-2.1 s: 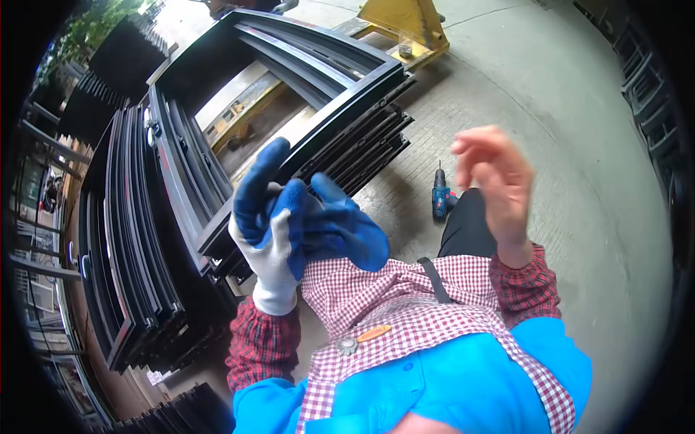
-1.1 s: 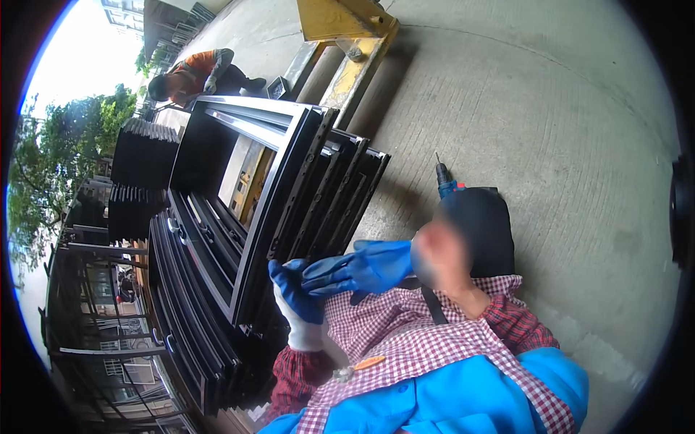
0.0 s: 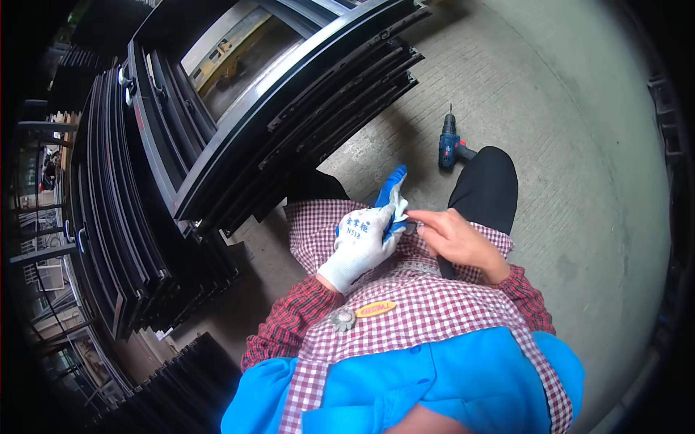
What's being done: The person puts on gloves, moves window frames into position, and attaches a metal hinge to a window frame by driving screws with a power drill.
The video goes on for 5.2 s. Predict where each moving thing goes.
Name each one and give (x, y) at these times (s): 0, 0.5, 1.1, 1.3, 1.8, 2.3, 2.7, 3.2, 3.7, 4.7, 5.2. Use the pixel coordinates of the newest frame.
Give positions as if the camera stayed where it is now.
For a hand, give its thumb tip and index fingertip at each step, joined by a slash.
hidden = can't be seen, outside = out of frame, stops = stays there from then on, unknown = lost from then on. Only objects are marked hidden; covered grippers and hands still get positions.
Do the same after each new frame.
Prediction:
blue and white work glove: (393, 197) (379, 190) (370, 196) (370, 189) (353, 196) (353, 180) (334, 191) (355, 179) (373, 180) (360, 176) (390, 166)
left hand: (392, 226)/(389, 216) (376, 221)/(372, 208) (360, 228)/(359, 215) (361, 223)/(360, 210) (349, 227)/(345, 213) (345, 212)/(344, 199) (333, 222)/(331, 202) (364, 211)/(359, 201) (368, 216)/(361, 200) (368, 207)/(360, 195) (400, 220)/(394, 207)
right hand: (428, 227)/(415, 212) (576, 138)/(560, 101) unknown

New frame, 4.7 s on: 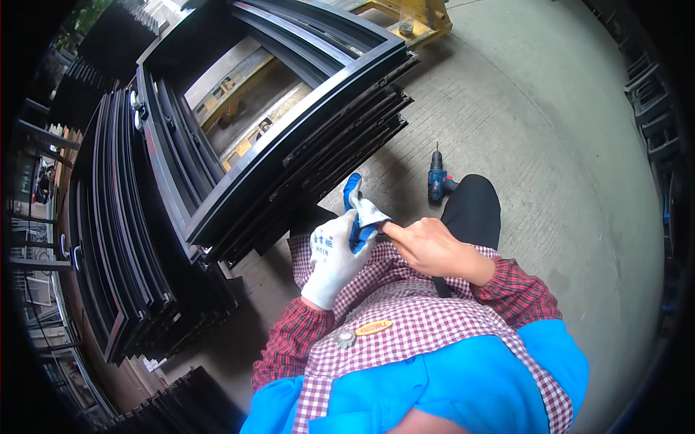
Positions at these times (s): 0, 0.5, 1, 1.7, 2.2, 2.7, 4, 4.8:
blue and white work glove: (362, 208) (386, 199) (384, 204) (387, 216) (406, 198) (426, 188) (343, 84) (337, 83)
left hand: (370, 235)/(362, 225) (397, 245)/(392, 234) (414, 256)/(411, 244) (333, 205)/(328, 183) (403, 246)/(396, 230) (420, 271)/(422, 259) (209, 103)/(216, 100) (204, 96)/(219, 85)
right hand: (398, 240)/(385, 229) (383, 208)/(373, 187) (376, 187)/(354, 177) (374, 206)/(367, 186) (378, 206)/(381, 191) (433, 142)/(409, 135) (306, 99)/(321, 93) (299, 87)/(314, 85)

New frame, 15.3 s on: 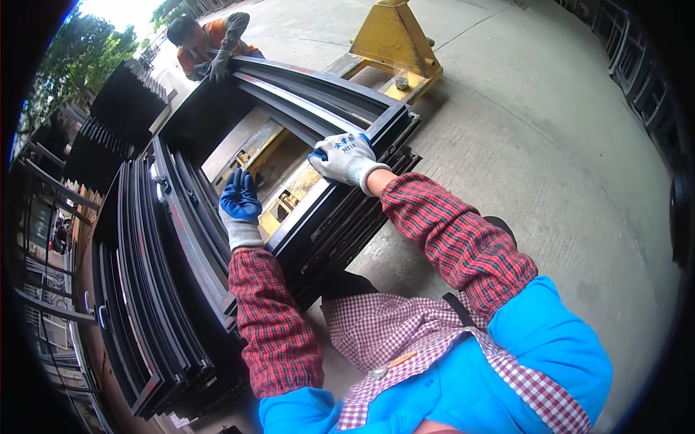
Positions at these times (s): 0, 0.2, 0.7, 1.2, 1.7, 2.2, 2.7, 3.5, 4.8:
left hand: (232, 189)/(229, 175) (238, 189)/(232, 173) (225, 188)/(222, 181) (223, 184)/(224, 175) (222, 186)/(223, 176) (220, 189)/(222, 179) (221, 185)/(225, 174) stops

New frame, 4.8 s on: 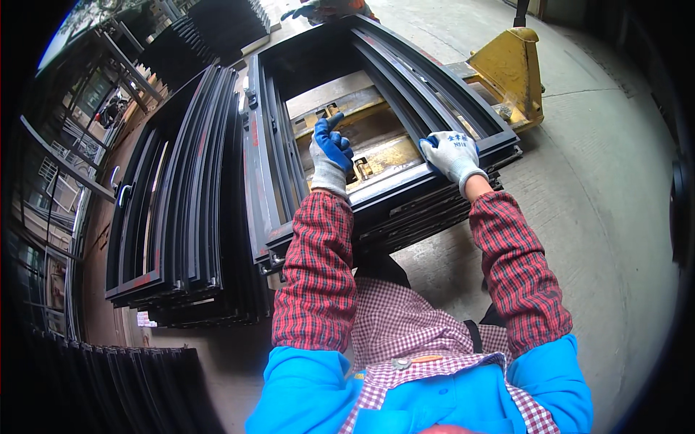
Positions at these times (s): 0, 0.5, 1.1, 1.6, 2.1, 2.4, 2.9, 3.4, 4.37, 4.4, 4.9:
dark grey window frame: (358, 117) (358, 117) (358, 117) (359, 115) (366, 129) (366, 136) (349, 122) (355, 112) (222, 104) (214, 114) (164, 165)
blue and white work glove: (453, 156) (453, 156) (453, 155) (450, 156) (480, 163) (478, 167) (484, 175) (492, 191) (329, 141) (306, 152) (160, 270)
left hand: (318, 121)/(336, 114) (318, 120)/(337, 114) (320, 122)/(336, 114) (362, 197)/(349, 177) (333, 236)/(319, 217) (337, 240)/(327, 222) (348, 250)/(339, 239) (362, 249)/(355, 241) (143, 259)/(144, 249) (138, 264)/(139, 253) (113, 297)/(115, 293)
right hand: (425, 141)/(435, 151) (424, 142)/(435, 152) (425, 143)/(436, 150) (422, 139)/(432, 147) (457, 185)/(443, 159) (455, 188)/(444, 162) (463, 200)/(459, 182) (483, 208)/(475, 192) (293, 194)/(291, 169) (269, 204)/(269, 179) (148, 291)/(154, 273)

